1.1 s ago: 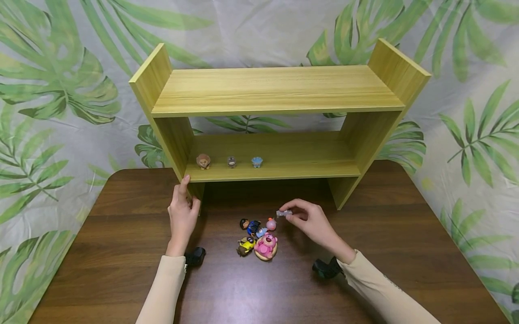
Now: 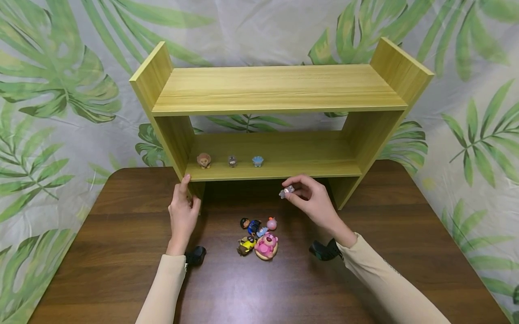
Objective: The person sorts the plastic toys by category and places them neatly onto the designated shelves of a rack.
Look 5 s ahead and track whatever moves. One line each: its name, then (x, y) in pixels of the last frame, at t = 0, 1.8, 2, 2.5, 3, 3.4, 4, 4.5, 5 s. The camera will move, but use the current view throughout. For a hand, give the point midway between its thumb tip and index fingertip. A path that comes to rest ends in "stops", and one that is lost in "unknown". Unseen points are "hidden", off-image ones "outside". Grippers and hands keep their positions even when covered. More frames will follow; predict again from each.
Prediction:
small gray bunny figurine: (286, 192) (285, 168) (285, 166) (285, 160) stops
right hand: (288, 190) (287, 165) (287, 163) (286, 159) (285, 158) (286, 157) (290, 157) (299, 166) (297, 184)

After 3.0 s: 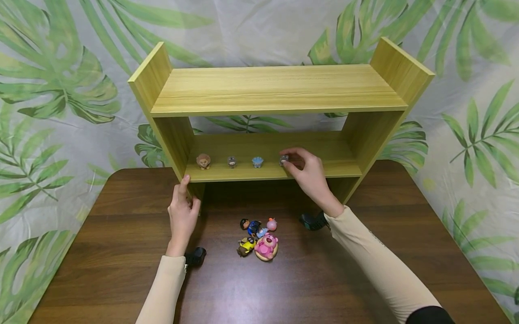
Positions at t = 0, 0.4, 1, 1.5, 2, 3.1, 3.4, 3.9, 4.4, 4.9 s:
right hand: (285, 158) (285, 158) (290, 157) (298, 167) (297, 184) (283, 222) (278, 229) (272, 241) (269, 245) (268, 245)

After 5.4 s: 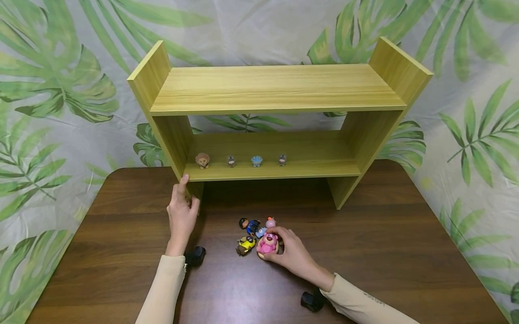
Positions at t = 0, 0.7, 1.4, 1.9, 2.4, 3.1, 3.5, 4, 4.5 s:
pink bear toy on yellow base: (268, 245) (274, 236) (284, 223) (290, 216) (297, 209) (309, 190) (313, 181) (314, 169) (315, 161)
right hand: (268, 242) (276, 233) (285, 220) (292, 214) (299, 207) (311, 189) (316, 179) (317, 168) (317, 157)

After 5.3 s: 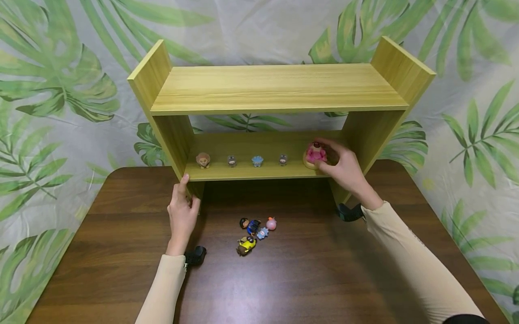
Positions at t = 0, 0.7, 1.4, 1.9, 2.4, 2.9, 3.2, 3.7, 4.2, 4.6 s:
right hand: (318, 150) (322, 150) (328, 154) (317, 168) (303, 184) (289, 200) (284, 207) (278, 215) (275, 217) (273, 219)

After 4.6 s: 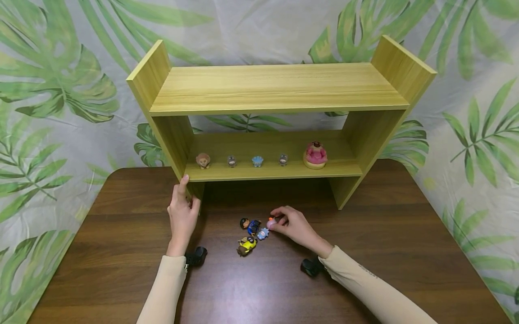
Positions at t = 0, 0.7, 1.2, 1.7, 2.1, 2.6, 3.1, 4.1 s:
round pink bird toy: (272, 223) (272, 225) (275, 221) (276, 218) (276, 216) (279, 206) (278, 198) (275, 181)
right hand: (273, 219) (272, 223) (276, 219) (276, 217) (276, 213) (280, 203) (280, 195) (277, 178)

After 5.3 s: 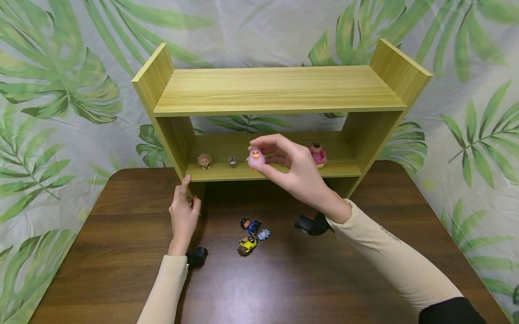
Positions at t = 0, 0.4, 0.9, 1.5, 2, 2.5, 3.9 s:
round pink bird toy: (256, 158) (248, 146) (240, 138) (232, 118) (219, 99) (210, 90) (198, 90)
right hand: (258, 157) (249, 146) (242, 138) (233, 117) (219, 96) (208, 87) (196, 86)

